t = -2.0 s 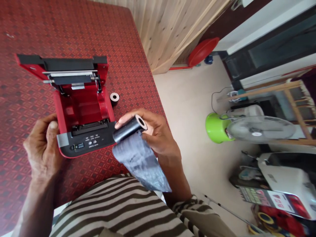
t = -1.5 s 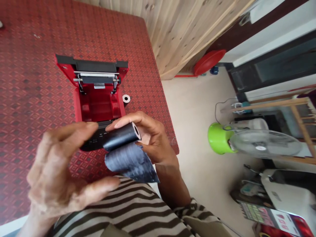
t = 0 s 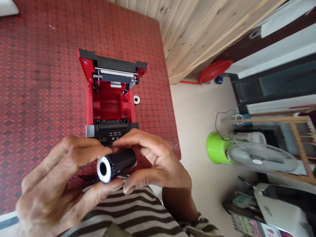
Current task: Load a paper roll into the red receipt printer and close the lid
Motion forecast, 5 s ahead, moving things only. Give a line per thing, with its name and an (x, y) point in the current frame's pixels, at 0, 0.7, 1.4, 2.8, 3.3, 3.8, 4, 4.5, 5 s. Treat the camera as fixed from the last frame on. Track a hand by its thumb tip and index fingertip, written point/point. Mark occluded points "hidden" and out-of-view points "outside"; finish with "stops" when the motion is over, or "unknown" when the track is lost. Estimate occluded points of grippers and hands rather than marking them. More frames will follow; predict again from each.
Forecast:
black paper roll with white end: (117, 165) (154, 98) (120, 106) (110, 106) (109, 106) (110, 104) (110, 105) (124, 99) (110, 107)
left hand: (107, 169)/(114, 149) (87, 136)/(82, 122) (90, 125)/(86, 113) (90, 125)/(86, 112) (91, 125)/(87, 112) (91, 114)/(91, 106) (102, 119)/(97, 104) (112, 129)/(106, 134) (109, 135)/(119, 120)
right hand: (119, 193)/(113, 148) (144, 119)/(153, 95) (119, 116)/(121, 102) (112, 108)/(112, 108) (113, 107)/(109, 103) (114, 106)/(105, 97) (117, 108)/(107, 99) (129, 105)/(120, 96) (121, 107)/(110, 103)

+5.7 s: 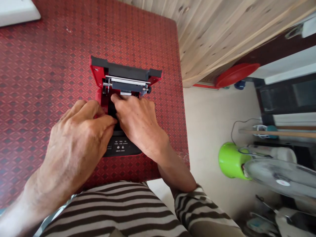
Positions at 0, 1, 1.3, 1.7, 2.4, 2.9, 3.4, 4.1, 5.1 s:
red and black receipt printer: (122, 104) (122, 104) (122, 104) (122, 104) (122, 104) (122, 104) (122, 117) (119, 116) (114, 108)
black paper roll with white end: (113, 111) (120, 117) (120, 115) (122, 116) (125, 117) (124, 117) (128, 117) hidden hidden
left hand: (114, 124)/(112, 131) (88, 116)/(86, 101) (101, 119)/(99, 109) (118, 110)/(112, 110) (117, 127)/(120, 115) (124, 9)/outside (124, 98)/(128, 72) (120, 158)/(123, 125) (99, 137)/(98, 113)
right hand: (120, 104)/(112, 104) (130, 135)/(123, 136) (129, 139)/(123, 135) (131, 142)/(123, 139) (131, 146)/(124, 146) (134, 150)/(123, 146) (133, 153)/(123, 149) (130, 152)/(126, 148) (163, 141)/(166, 139)

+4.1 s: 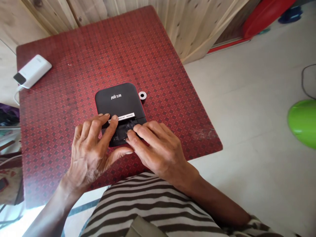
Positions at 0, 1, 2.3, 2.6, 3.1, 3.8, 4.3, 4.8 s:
red and black receipt printer: (120, 113) (115, 109) (115, 109) (115, 109) (115, 109) (114, 111) (116, 111) (120, 110)
black paper roll with white end: hidden hidden hidden hidden (165, 94) (155, 114) stops
black paper roll with white end: (142, 97) (142, 97) (142, 97) (142, 97) (142, 97) (142, 97) (146, 93) (155, 102)
left hand: (127, 145)/(120, 118) (106, 133)/(103, 116) (101, 127)/(98, 116) (106, 128)/(99, 116) (106, 127)/(101, 114) (124, 142)/(105, 123) (129, 141)/(110, 127) (130, 141)/(106, 121)
right hand: (132, 137)/(130, 136) (159, 120)/(157, 117) (112, 106)/(113, 111) (116, 106)/(114, 108) (163, 104)/(165, 91) (166, 113)/(160, 102) (143, 99)/(144, 96) (151, 129)/(143, 113)

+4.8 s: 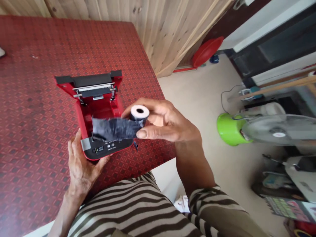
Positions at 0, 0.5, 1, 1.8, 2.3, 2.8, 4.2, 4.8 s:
black paper roll with white end: (140, 115) (105, 125) (103, 118) (97, 121) (97, 120) (101, 120) hidden hidden
left hand: (110, 150)/(82, 128) (105, 153)/(80, 130) (105, 153)/(80, 131) (102, 153)/(81, 131) unknown
right hand: (135, 141)/(127, 124) (101, 135)/(104, 126) (101, 119)/(102, 118) (88, 143)/(96, 143) (98, 130)/(97, 135) (111, 140)/(101, 141) (111, 146)/(109, 133) (145, 119)/(143, 115)

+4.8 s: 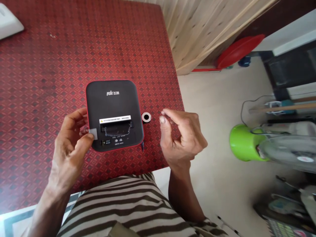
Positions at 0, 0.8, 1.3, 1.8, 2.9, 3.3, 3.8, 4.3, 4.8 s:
black paper roll with white end: (146, 118) (146, 118) (146, 118) (146, 118) (146, 118) (146, 118) (152, 113) (151, 128) (153, 117)
black paper roll with white end: hidden (113, 109) (113, 109) (107, 108) (141, 92) stops
left hand: (93, 131)/(88, 110) (92, 128)/(88, 107) (86, 122)/(89, 112) (81, 126)/(88, 118) (90, 123)/(88, 116) (90, 123)/(87, 116) (91, 125)/(89, 117) (90, 127)/(89, 118) (90, 128)/(91, 118)
right hand: (162, 117)/(161, 112) (165, 115)/(161, 112) (127, 117)/(117, 116) (109, 100)/(104, 106) (136, 99)/(136, 92) (154, 107)/(150, 95) (145, 119)/(147, 114) (144, 146)/(139, 123) (143, 135)/(142, 112)

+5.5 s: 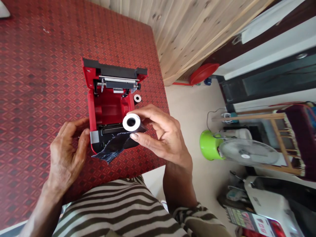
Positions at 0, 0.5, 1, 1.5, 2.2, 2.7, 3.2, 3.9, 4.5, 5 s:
red and black receipt printer: (113, 107) (113, 107) (113, 107) (113, 107) (113, 107) (113, 107) (113, 107) (117, 115) (117, 116) (119, 121)
black paper roll with white end: (133, 124) (117, 132) (124, 123) (111, 111) (108, 112) (112, 112) (115, 110) hidden hidden hidden
left hand: (88, 131)/(89, 122) (89, 131)/(89, 122) (86, 130)/(91, 122) (87, 132)/(91, 122) (87, 131)/(91, 122) (87, 128)/(90, 122) (91, 81)/(78, 50) (105, 136)/(116, 116) (112, 147)/(117, 119) unknown
right hand: (129, 136)/(127, 118) (111, 147)/(105, 129) (121, 134)/(115, 120) (112, 114)/(110, 110) (112, 110)/(106, 103) (108, 129)/(112, 134) (129, 125)/(120, 129) (126, 137)/(118, 135) (128, 134)/(118, 133) (144, 135)/(139, 129)

